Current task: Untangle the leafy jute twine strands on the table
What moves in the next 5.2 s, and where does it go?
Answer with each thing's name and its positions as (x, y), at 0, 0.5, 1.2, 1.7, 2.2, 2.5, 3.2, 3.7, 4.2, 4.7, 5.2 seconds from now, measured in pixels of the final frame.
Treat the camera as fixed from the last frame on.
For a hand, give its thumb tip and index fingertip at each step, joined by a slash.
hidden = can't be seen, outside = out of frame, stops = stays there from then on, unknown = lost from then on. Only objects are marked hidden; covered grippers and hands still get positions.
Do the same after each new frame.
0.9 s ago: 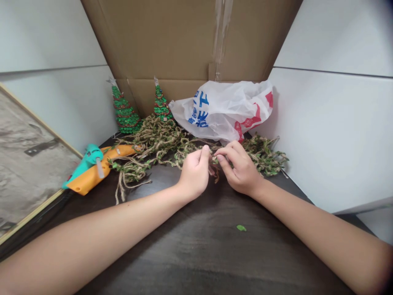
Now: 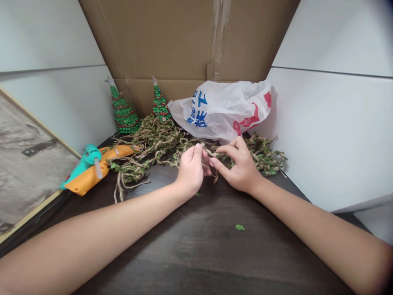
leafy jute twine strand: (211, 156) (219, 157) (217, 159) (214, 159) (220, 157) (215, 157) (213, 160) (219, 160) (219, 158) (218, 158) (215, 160)
left hand: (202, 142)/(207, 156) (220, 158)/(214, 176) (216, 156)/(218, 151) (209, 152)/(212, 149) (222, 156)/(223, 165) (216, 149)/(221, 150) (211, 149)/(209, 164) (220, 154)/(215, 168) (216, 154)/(219, 160) (217, 154)/(217, 167) (211, 152)/(212, 162)
right hand: (213, 161)/(214, 154) (225, 150)/(220, 153) (218, 157)/(215, 155) (221, 155)/(216, 153) (221, 152)/(216, 154) (217, 155)/(214, 155) (214, 165)/(217, 168) (223, 160)/(226, 168) (227, 156)/(228, 165) (221, 154)/(217, 155) (218, 155)/(214, 154)

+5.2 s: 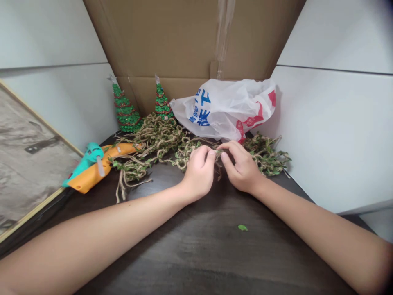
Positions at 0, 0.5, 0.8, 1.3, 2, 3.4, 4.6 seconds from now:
left hand: (214, 151)/(214, 161) (222, 152)/(226, 162) (221, 148)/(227, 155) (213, 147)/(217, 155) (220, 153)/(214, 168) (219, 154)/(221, 147) (214, 148)/(217, 149)
right hand: (221, 155)/(217, 154) (220, 154)/(221, 160) (217, 157)/(218, 162) (218, 161)/(213, 157) (224, 157)/(219, 159) (221, 161)/(213, 159) (219, 157)/(215, 153)

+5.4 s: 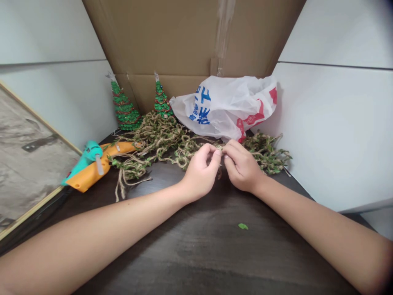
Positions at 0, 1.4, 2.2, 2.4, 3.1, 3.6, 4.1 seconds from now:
leafy jute twine strand: (221, 156) (218, 156) (217, 165) (216, 165) (216, 167) (218, 169) (221, 169)
left hand: (222, 151)/(219, 160) (216, 155)/(217, 158) (217, 148)/(223, 147) (214, 147)/(221, 148) (214, 147)/(213, 164) (218, 150)/(214, 165) (221, 153)/(213, 168)
right hand: (225, 157)/(224, 162) (223, 152)/(219, 153) (220, 156)/(219, 154) (219, 156)/(215, 152) (219, 159)/(215, 158) (219, 160)/(218, 160) (226, 152)/(222, 156)

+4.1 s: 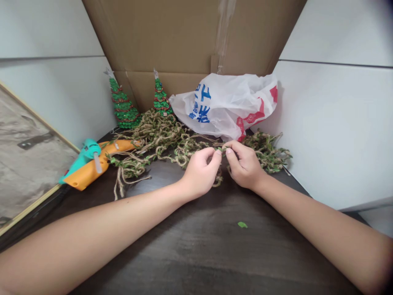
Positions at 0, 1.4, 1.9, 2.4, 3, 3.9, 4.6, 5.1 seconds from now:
leafy jute twine strand: (221, 167) (218, 180) (219, 181) (218, 181) (219, 181) (221, 188) (224, 192) (220, 182)
left hand: (222, 151)/(214, 166) (216, 153)/(218, 160) (220, 158)/(219, 166) (217, 148)/(225, 146) (220, 156)/(222, 152) (218, 164)/(226, 146) (232, 170)/(228, 175) (217, 148)/(217, 159)
right hand: (226, 150)/(222, 154) (224, 153)/(224, 158) (224, 150)/(222, 155) (219, 152)/(216, 155) (223, 151)/(220, 156) (220, 157)/(219, 161) (231, 150)/(225, 150) (222, 152)/(219, 156)

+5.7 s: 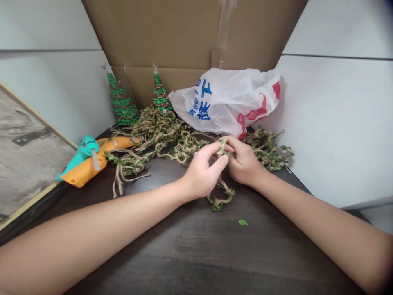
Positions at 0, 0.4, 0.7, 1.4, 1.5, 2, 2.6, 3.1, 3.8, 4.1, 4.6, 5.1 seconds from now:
left hand: (227, 156)/(232, 156) (220, 159)/(227, 147) (222, 157)/(219, 157) (223, 149)/(219, 162) (223, 149)/(218, 162) (216, 147)/(222, 141) (222, 159)/(224, 160) (222, 161)/(225, 164) (222, 162)/(225, 165) (221, 162)/(224, 164) (222, 150)/(227, 143) (230, 157)/(219, 163)
right hand: (221, 148)/(217, 149) (225, 146)/(222, 152) (226, 145)/(227, 151) (226, 143)/(223, 145) (226, 143)/(222, 145) (226, 142)/(220, 141) (224, 146)/(219, 143) (222, 149)/(219, 148) (222, 148)/(221, 148) (223, 147)/(222, 142) (226, 143)/(230, 159) (233, 141)/(234, 159)

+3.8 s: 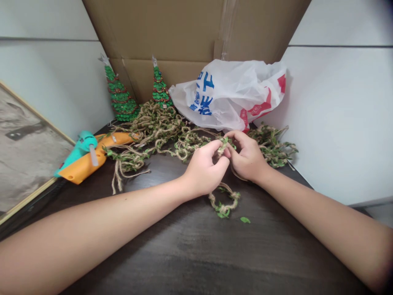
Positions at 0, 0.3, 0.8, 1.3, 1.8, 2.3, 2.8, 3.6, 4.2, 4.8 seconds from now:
leafy jute twine strand: (223, 184) (223, 184) (223, 184) (226, 184) (238, 167) (235, 167) (233, 165) (235, 169) stops
left hand: (224, 158)/(227, 161) (223, 158)/(226, 160) (224, 146)/(230, 139) (233, 153)/(221, 159) (249, 199)/(240, 185) (229, 172)/(231, 172) (237, 171)/(240, 146) (240, 183)/(234, 176) (224, 174)/(227, 179) (229, 175)/(228, 179)
right hand: (224, 144)/(223, 144) (225, 143)/(224, 138) (229, 138)/(232, 156) (236, 137)/(237, 156) (243, 134)/(240, 136) (239, 134)/(239, 140) (242, 133)/(242, 138) (234, 135)/(236, 139) (231, 136)/(234, 141) (235, 134)/(234, 147)

